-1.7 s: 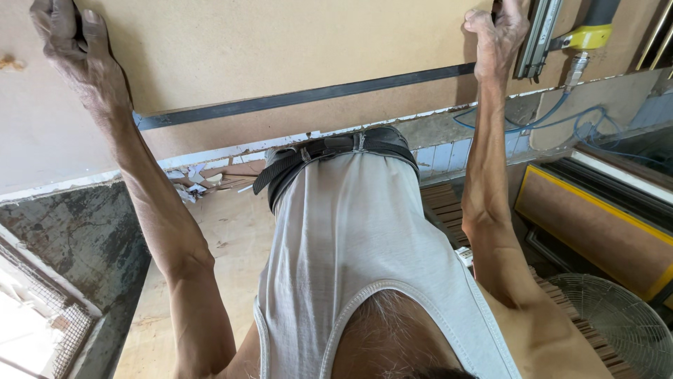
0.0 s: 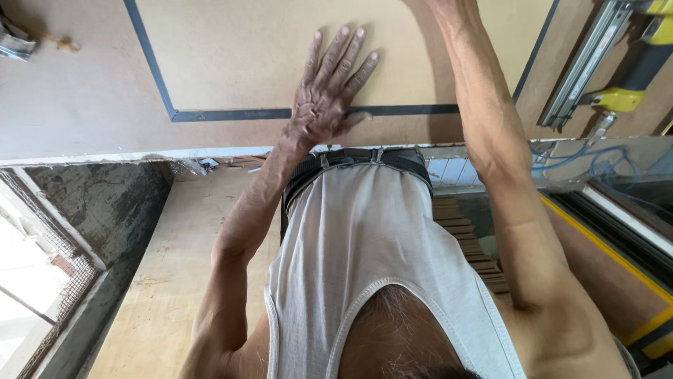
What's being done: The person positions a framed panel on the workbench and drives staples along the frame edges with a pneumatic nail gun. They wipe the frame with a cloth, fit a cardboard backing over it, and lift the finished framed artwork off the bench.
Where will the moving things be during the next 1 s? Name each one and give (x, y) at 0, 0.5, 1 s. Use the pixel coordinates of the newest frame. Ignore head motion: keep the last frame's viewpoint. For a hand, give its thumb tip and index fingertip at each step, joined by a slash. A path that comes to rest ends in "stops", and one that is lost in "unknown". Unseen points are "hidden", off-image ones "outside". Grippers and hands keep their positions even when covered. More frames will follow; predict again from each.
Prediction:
tan backing board: (326, 37) outside outside
left hand: (375, 118)/(375, 55) (370, 66)/(368, 8) unknown

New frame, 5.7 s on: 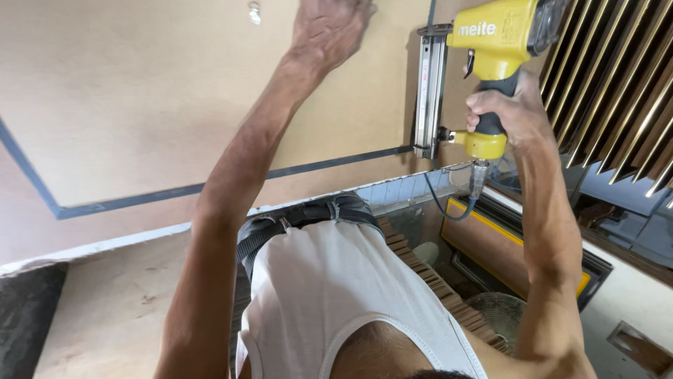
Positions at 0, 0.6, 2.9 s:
yellow pneumatic nail gun: (484, 68) (477, 30) (408, 70)
left hand: (347, 12)/outside outside unknown
right hand: (468, 101)/(468, 70) (463, 60)/(464, 34) (391, 116)/(394, 77)

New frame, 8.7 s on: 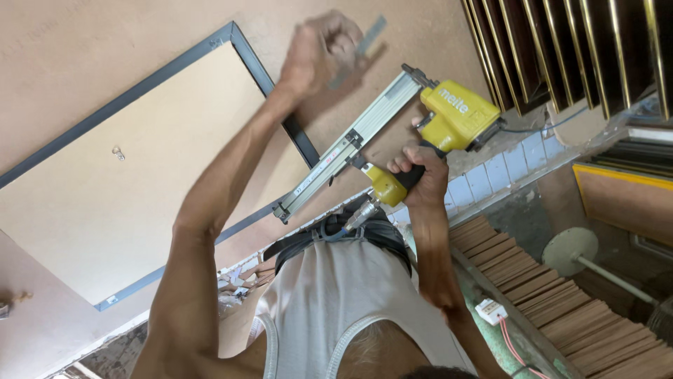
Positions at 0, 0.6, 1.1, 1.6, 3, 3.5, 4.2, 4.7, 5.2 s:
yellow pneumatic nail gun: (415, 137) (418, 160) (424, 165) (422, 167) (361, 137) (205, 134) (168, 121) (165, 129) (52, 155)
gray strip of nails: (359, 51) (332, 67) (317, 75) (317, 75) (317, 75) hidden hidden hidden hidden
left hand: (341, 48)/(354, 52) (329, 58)/(328, 50) (389, 140)/(394, 123) (394, 142)/(393, 121) (132, 144)/(117, 135) (155, 128)/(116, 112) (163, 122)/(143, 113) (160, 124)/(139, 116) (92, 183)/(46, 166)
right hand: (417, 155)/(418, 122) (418, 167)/(416, 150) (422, 178)/(421, 148) (419, 179)/(416, 150) (356, 171)/(355, 127) (212, 175)/(207, 132) (182, 168)/(175, 128) (182, 178)/(175, 142) (82, 195)/(70, 164)

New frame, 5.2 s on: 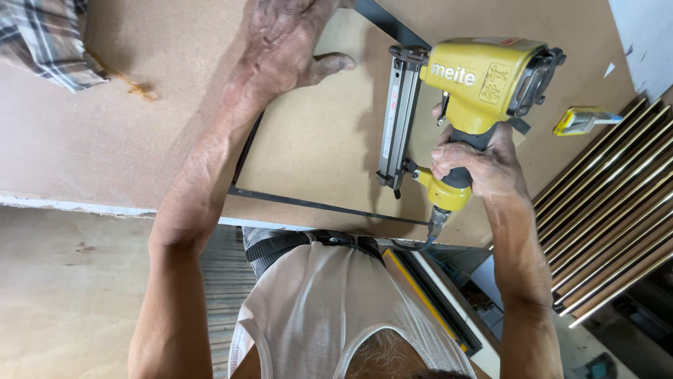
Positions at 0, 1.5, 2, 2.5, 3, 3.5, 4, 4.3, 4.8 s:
yellow pneumatic nail gun: (463, 111) (451, 96) (414, 81) (420, 106) (371, 157) (367, 158) (387, 213) (378, 218) (369, 218)
left hand: (346, 70)/(342, 4) (361, 58)/outside (325, 103)/(309, 59) (326, 102)/(306, 60) (293, 156)/(275, 132) (294, 150)/(278, 126) (287, 166)/(298, 121) (289, 168)/(295, 129) (294, 171)/(299, 136)
right hand: (438, 155)/(441, 113) (428, 147)/(426, 100) (400, 136)/(393, 87) (404, 162)/(403, 113) (367, 203)/(361, 158) (362, 205)/(357, 165) (379, 249)/(374, 215) (369, 252)/(367, 217) (356, 255)/(357, 223)

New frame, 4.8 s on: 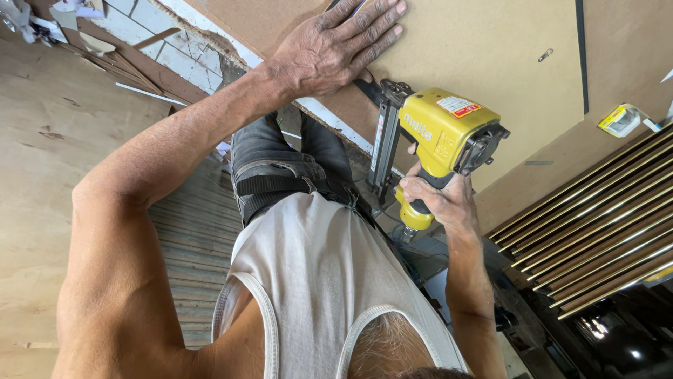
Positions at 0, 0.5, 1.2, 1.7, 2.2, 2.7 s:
yellow pneumatic nail gun: (433, 145) (393, 209) (438, 208) (440, 213) (463, 238) (464, 236)
left hand: (363, 76)/(395, 24) (385, 120)/(452, 95) (376, 136)/(450, 112) (378, 136)/(448, 112) (421, 173)/(470, 158) (422, 167)/(461, 157)
right hand: (407, 183)/(416, 151) (386, 239)/(389, 226) (413, 228)/(426, 206) (416, 235)/(427, 213) (445, 252)/(455, 236) (447, 251)/(455, 234)

